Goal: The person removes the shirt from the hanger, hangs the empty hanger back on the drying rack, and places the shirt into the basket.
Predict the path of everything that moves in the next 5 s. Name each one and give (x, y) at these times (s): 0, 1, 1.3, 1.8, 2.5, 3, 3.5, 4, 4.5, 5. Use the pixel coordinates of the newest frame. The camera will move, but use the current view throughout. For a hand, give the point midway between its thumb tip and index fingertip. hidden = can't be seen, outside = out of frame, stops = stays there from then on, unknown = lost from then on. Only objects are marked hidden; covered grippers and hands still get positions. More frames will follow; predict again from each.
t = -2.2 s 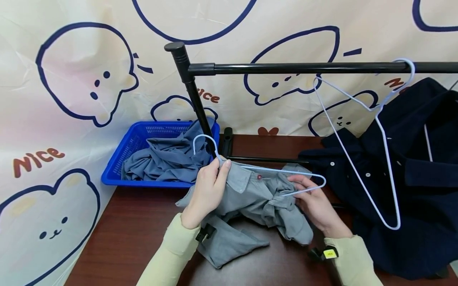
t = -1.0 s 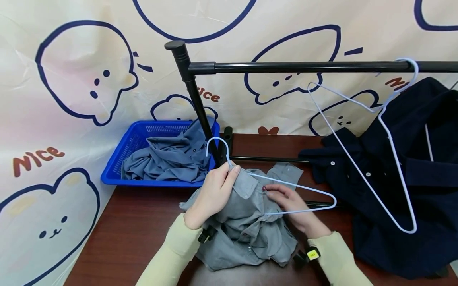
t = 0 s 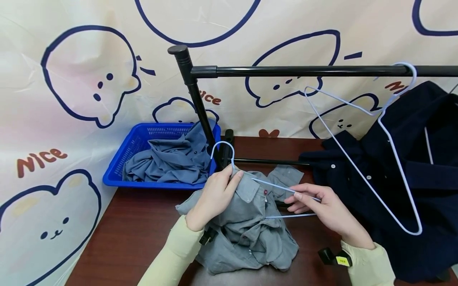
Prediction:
light blue wire hanger: (242, 184) (256, 188) (269, 184) (274, 182) (283, 193) (289, 195) (309, 196) (323, 190) (337, 184) (354, 181)
left hand: (232, 179) (237, 181) (238, 178) (235, 180) (244, 186) (242, 187) (239, 184) (235, 178) (236, 176) (241, 159)
right hand: (289, 192) (306, 188) (316, 185) (309, 181) (277, 170) (285, 172) (308, 172) (325, 170) (344, 166) (363, 167)

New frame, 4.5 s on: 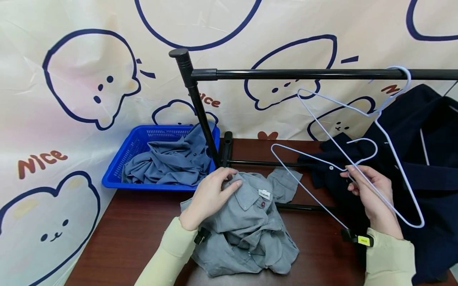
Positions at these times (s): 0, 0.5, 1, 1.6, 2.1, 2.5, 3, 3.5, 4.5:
light blue wire hanger: (335, 185) (352, 182) (359, 179) (364, 175) (372, 170) (386, 159) (397, 151) (407, 141) (394, 137)
left hand: (235, 177) (240, 160) (241, 116) (246, 71) stops
right hand: (342, 167) (361, 169) (364, 165) (366, 161) (378, 151) (404, 137) (420, 129) (434, 117) (417, 107)

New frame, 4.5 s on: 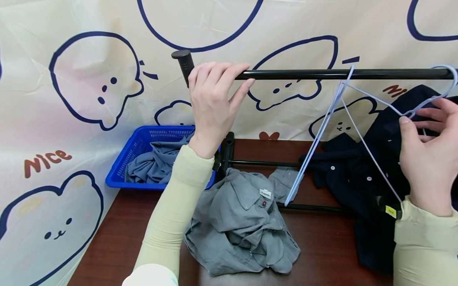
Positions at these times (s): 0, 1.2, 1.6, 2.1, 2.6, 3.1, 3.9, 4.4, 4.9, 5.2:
gray shirt: (245, 223) (245, 223) (245, 223) (245, 223) (245, 223) (245, 223) (245, 225) (241, 225) (240, 221) (236, 205)
left hand: (246, 71) (247, 71) (246, 71) (241, 91) (240, 150) (246, 199) (232, 213) (229, 204) (230, 198) (227, 185)
right hand: (417, 107) (354, 129) (328, 147) (305, 161) (280, 177) (262, 197) (251, 206) (245, 206) (250, 202) (246, 190)

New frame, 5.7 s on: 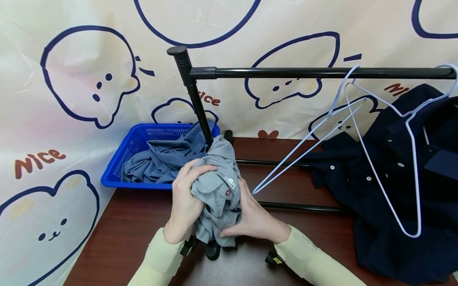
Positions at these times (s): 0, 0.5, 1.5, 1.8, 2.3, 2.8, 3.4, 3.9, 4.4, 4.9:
gray shirt: (217, 191) (184, 166) (169, 153) (168, 156) (168, 158) (169, 157) (170, 157) (156, 156) stops
left hand: (208, 172) (174, 157) (156, 142) (157, 146) (153, 154) (155, 152) (149, 143) (131, 116) (162, 103) (240, 85)
right hand: (220, 200) (197, 174) (181, 148) (177, 150) (168, 162) (176, 162) (184, 168) (198, 173) (221, 176) (239, 181)

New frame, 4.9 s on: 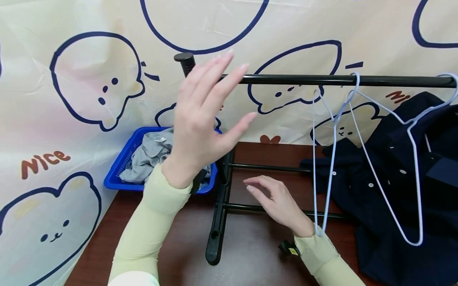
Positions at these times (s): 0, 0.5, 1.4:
left hand: (245, 91) (277, 87) (277, 83)
right hand: (242, 185) (268, 180) (331, 172)

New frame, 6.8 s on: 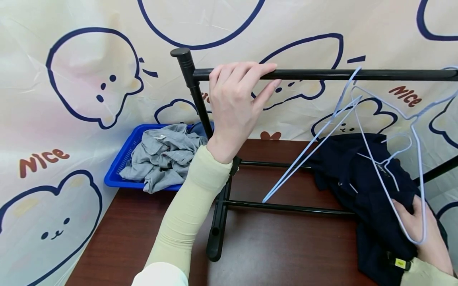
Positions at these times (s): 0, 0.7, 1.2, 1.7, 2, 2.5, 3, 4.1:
navy shirt: (376, 197) (356, 196) (334, 193) (323, 192) (314, 196) (297, 209) (299, 206) (262, 212)
light blue wire hanger: (380, 171) (368, 171) (344, 168) (335, 168) (322, 172) (293, 195) (296, 185) (254, 189)
right hand: (394, 198) (369, 191) (351, 190) (342, 190) (331, 196) (315, 210) (329, 191) (284, 198)

